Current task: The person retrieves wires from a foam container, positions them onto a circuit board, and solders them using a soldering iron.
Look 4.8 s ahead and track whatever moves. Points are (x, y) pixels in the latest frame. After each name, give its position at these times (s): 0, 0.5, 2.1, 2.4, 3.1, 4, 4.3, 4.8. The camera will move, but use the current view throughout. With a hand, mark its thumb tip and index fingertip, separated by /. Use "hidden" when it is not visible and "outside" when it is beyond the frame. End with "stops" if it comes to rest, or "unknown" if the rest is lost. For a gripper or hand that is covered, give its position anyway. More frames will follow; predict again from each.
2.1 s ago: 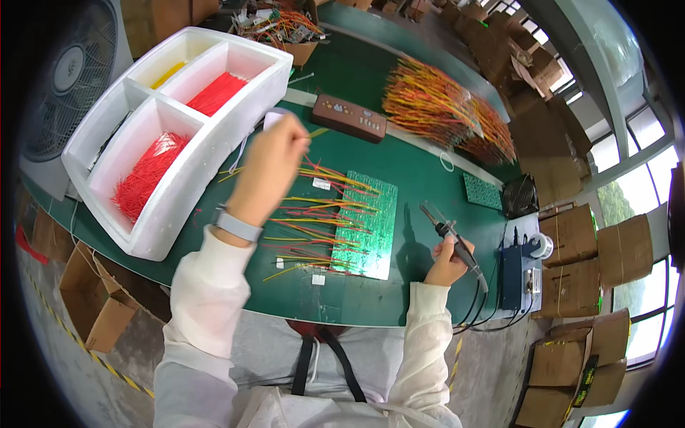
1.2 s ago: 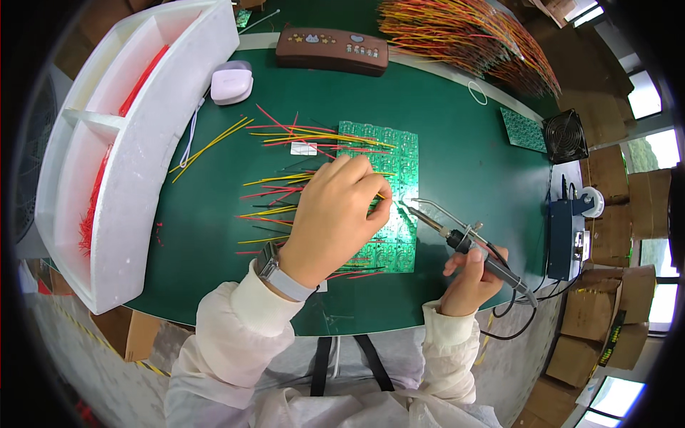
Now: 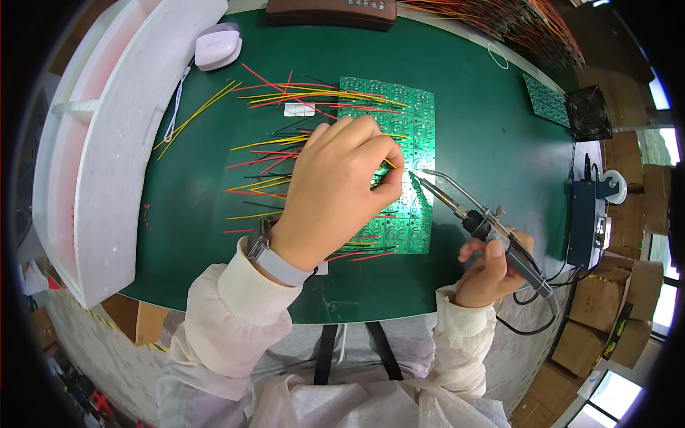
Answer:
soldering iron: (492, 234) (490, 239) (490, 237) (489, 237) (498, 243) (504, 234) stops
yellow wire: (195, 114) (195, 114) (195, 114) (195, 114) (195, 114) (195, 114) (195, 114) (231, 85)
right hand: (498, 234)/(498, 235) (493, 249)/(500, 234) (492, 249)/(507, 233) (492, 248)/(507, 232) (501, 257)/(518, 240) (508, 239)/(517, 233) (511, 239)/(517, 232) (512, 236)/(516, 231)

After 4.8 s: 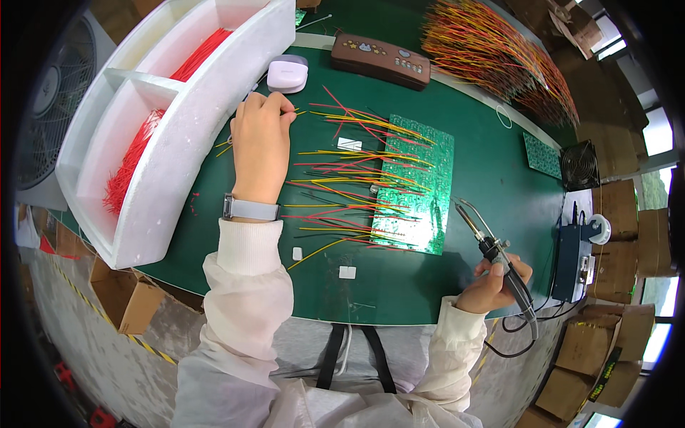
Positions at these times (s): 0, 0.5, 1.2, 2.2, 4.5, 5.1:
soldering iron: (498, 258) (497, 259) (492, 269) (487, 267) (481, 274) (483, 271)
yellow wire: (293, 110) (350, 111) (423, 213) (408, 212) hidden hidden
left hand: (291, 115)/(288, 112) (338, 119)/(340, 113) (416, 215)/(416, 209) stops
right hand: (502, 259)/(505, 259) (502, 262)/(507, 262) (500, 266)/(498, 269) (496, 262)/(491, 269) (473, 283)/(493, 272) (479, 275)/(492, 268)

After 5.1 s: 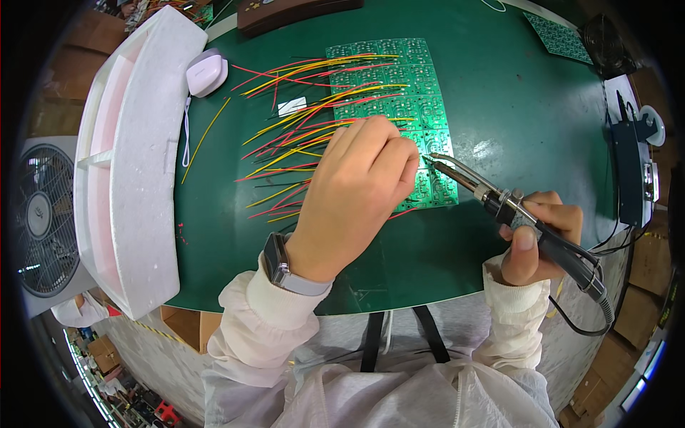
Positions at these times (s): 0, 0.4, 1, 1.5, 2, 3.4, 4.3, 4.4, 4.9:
soldering iron: (520, 218) (530, 216) (542, 204) (535, 204) (535, 207) (530, 207) (528, 223) stops
yellow wire: (202, 137) (202, 137) (202, 137) (217, 100) (422, 167) (401, 170) stops
left hand: (402, 162)/(399, 159) (396, 161)/(402, 156) (328, 99)/(322, 91) (216, 106)/(212, 104) (410, 173)/(413, 165) (405, 165)/(405, 163) stops
right hand: (514, 229)/(535, 208) (536, 231)/(550, 209) (551, 212)/(554, 201) (549, 213)/(552, 200) (551, 202)/(543, 206) (543, 201)/(537, 206) (528, 233)/(539, 208) (527, 234)/(539, 209) (528, 240)/(544, 214)

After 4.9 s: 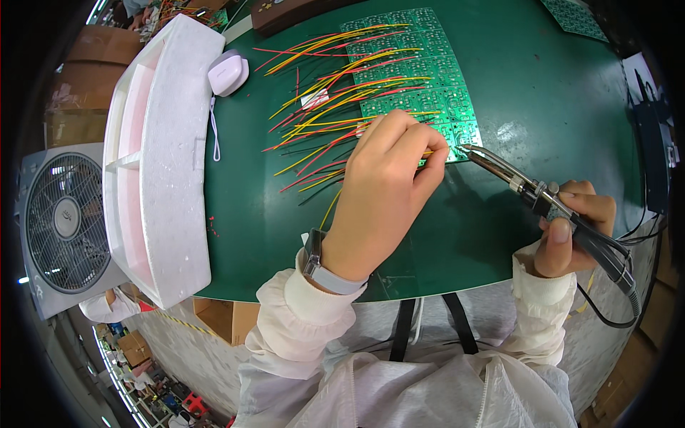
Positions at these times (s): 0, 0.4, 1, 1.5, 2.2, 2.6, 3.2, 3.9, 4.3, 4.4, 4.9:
soldering iron: (555, 211) (553, 207) (566, 212) (570, 199) (584, 48) (539, 37) (536, 38) (533, 40) (533, 37) (532, 43) (531, 45)
green circuit board with wires: (411, 88) (411, 88) (411, 88) (411, 88) (411, 88) (411, 88) (411, 88) (411, 88) (416, 98) (424, 109) (427, 106)
red wire: hidden hidden hidden hidden hidden hidden (161, 89) outside (378, 27) (377, 37) (400, 36)
left hand: (431, 153)/(430, 148) (433, 151)/(432, 147) (433, 153)/(431, 148) (367, 133)/(352, 96) (174, 97)/(172, 97) (172, 97)/(171, 94) (163, 91)/(164, 91) outside (379, 31)/(374, 27) (378, 35)/(373, 30) (391, 41)/(391, 34)
right hand: (554, 223)/(570, 197) (551, 217)/(566, 195) (569, 226)/(577, 200) (588, 216)/(585, 198) (585, 55)/(579, 55) (527, 29)/(533, 32) unknown

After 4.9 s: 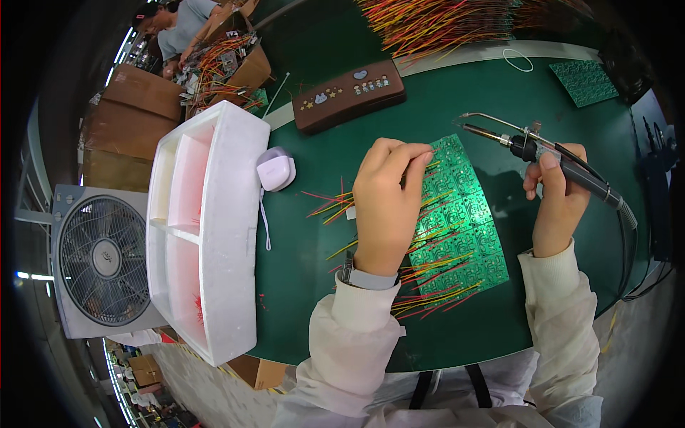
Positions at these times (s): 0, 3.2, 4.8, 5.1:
soldering iron: (544, 153) (529, 172) (520, 187) (519, 190)
red wire: (430, 151) (417, 161) stops
right hand: (543, 152)/(547, 152) (522, 168)/(530, 171) (510, 191)/(520, 173) (511, 193)/(522, 175)

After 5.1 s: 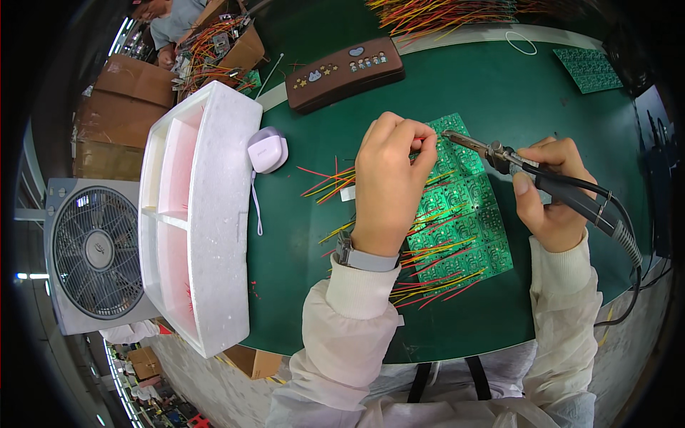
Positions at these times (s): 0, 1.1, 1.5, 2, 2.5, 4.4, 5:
soldering iron: (527, 171) (566, 146) (564, 140) (559, 140) (558, 140) (552, 170) (553, 168)
red wire: hidden hidden hidden hidden (147, 129) (434, 152) (434, 151)
left hand: (426, 142)/(424, 135) (186, 101)/(192, 90) (205, 159)/(206, 153) (206, 156)/(207, 149) (141, 137)/(144, 127) (443, 153)/(441, 146) (443, 153)/(438, 146)
right hand: (518, 174)/(529, 156) (555, 147)/(562, 137) (556, 138)/(561, 133) (551, 138)/(554, 133) (550, 136)/(555, 133) (549, 161)/(551, 168) (551, 160)/(554, 167)

